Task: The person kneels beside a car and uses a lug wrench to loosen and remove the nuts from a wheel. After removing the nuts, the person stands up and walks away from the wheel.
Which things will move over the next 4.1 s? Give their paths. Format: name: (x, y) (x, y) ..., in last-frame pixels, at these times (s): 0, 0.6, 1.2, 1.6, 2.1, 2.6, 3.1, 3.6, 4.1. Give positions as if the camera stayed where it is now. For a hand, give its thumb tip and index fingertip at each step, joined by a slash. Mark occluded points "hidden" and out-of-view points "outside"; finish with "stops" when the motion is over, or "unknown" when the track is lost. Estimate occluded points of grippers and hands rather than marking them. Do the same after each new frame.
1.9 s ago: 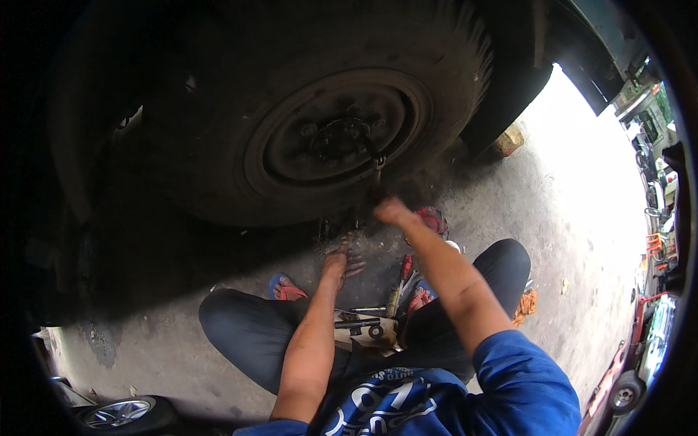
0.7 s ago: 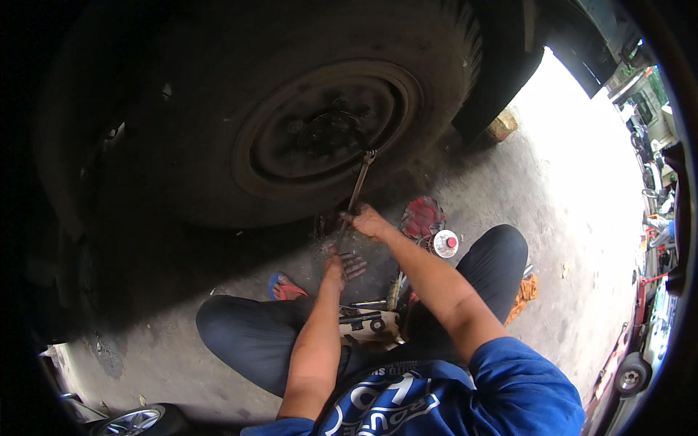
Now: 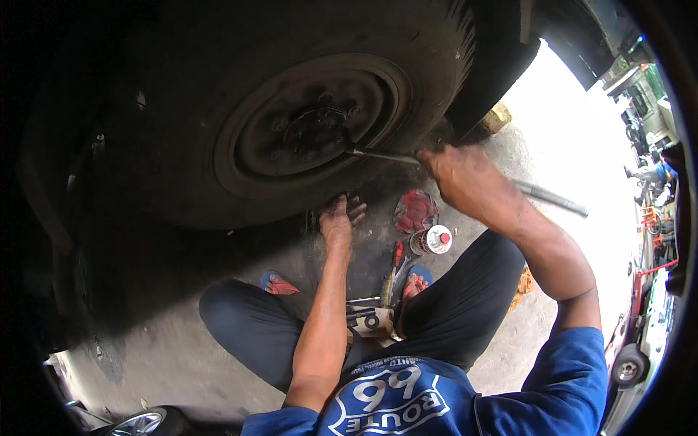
long steel lug wrench: (458, 171) (483, 182) (443, 185) (468, 170) (427, 195) (455, 262) (395, 279) (274, 210) (410, 163)
left hand: (345, 196)/(348, 195) (352, 148)/(359, 147) (350, 139)/(338, 136) (357, 133)/(351, 128) (353, 132)/(353, 126) (341, 131)/(345, 124) (341, 142)/(344, 135) (354, 269)/(350, 263) (357, 149)/(356, 146)
right hand: (452, 172)/(433, 158) (445, 189)/(435, 173) (418, 189)/(417, 176) (477, 172)/(475, 166) (511, 208)/(519, 200) (504, 284)/(494, 251) (440, 300)/(412, 300) (234, 233)/(230, 230) (472, 160)/(473, 157)

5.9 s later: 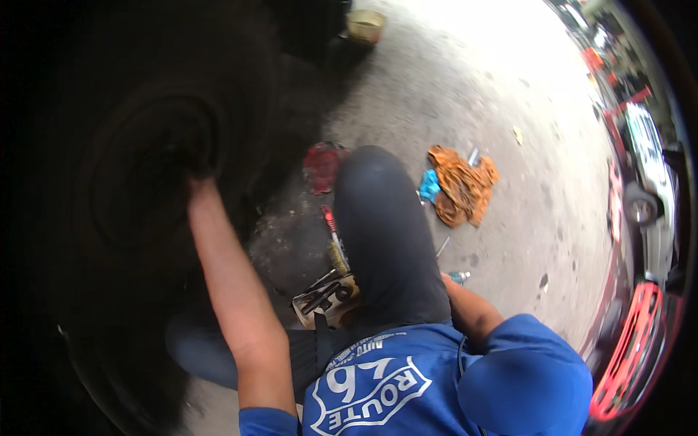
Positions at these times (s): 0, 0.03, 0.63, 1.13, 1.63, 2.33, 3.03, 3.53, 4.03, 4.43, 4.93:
white can with red cap: (305, 242) (305, 242) (305, 242) (402, 196) (408, 197) (413, 193) (414, 191) (414, 191) (414, 191) hidden hidden
dark metal lug nut: hidden hidden (191, 161) (190, 159) (192, 159) (195, 164) (317, 297) (305, 313) (299, 312) (304, 312) (218, 288)
left hand: (174, 142)/(182, 135) (173, 143)/(182, 135) (169, 161)/(179, 154) (176, 156)/(184, 153) (177, 154)/(183, 150) (190, 157)/(189, 150) (314, 303)/(323, 293) (305, 321)/(304, 303) (300, 321)/(301, 302) (311, 318)/(308, 303) (227, 290)/(219, 288)
right hand: (414, 271)/(414, 268) (412, 271)/(412, 268) (423, 205)/(425, 189) (437, 215)/(439, 205) (426, 188)/(432, 180) (422, 194)/(429, 188) (415, 195)/(424, 192) (418, 194)/(423, 189) (415, 193)/(424, 190) (420, 195)/(424, 183) (410, 135)/(407, 115)

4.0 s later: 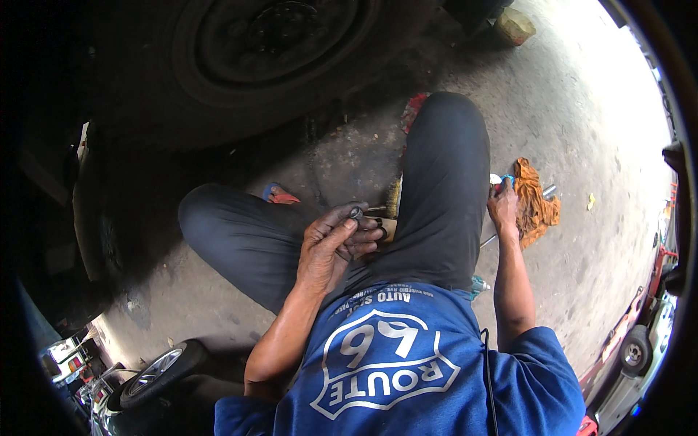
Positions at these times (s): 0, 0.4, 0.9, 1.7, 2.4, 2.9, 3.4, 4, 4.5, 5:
dark metal lug nut: (356, 214) (361, 216) (296, 142) (226, 341) (154, 389) (131, 349) hidden hidden (144, 344) (99, 373)
shiny metal lug nut: hidden hidden hidden hidden hidden hidden hidden hidden (109, 336) (78, 369)
left hand: (351, 223)/(362, 206) (366, 224)/(369, 210) (307, 146)/(296, 143) (214, 326)/(220, 330) (144, 379)/(150, 379) (126, 344)/(130, 346) (126, 345)/(129, 346) (119, 341)/(121, 340) (140, 340)/(143, 339) (94, 368)/(96, 366)
right hand: (493, 185)/(501, 187) (494, 191)/(503, 183) (514, 135)/(520, 118) (90, 315)/(93, 300) (88, 279)/(93, 261) (115, 298)/(117, 290) (121, 230)/(119, 223) (129, 237)/(128, 229) (108, 335)/(109, 334) (75, 368)/(77, 367)

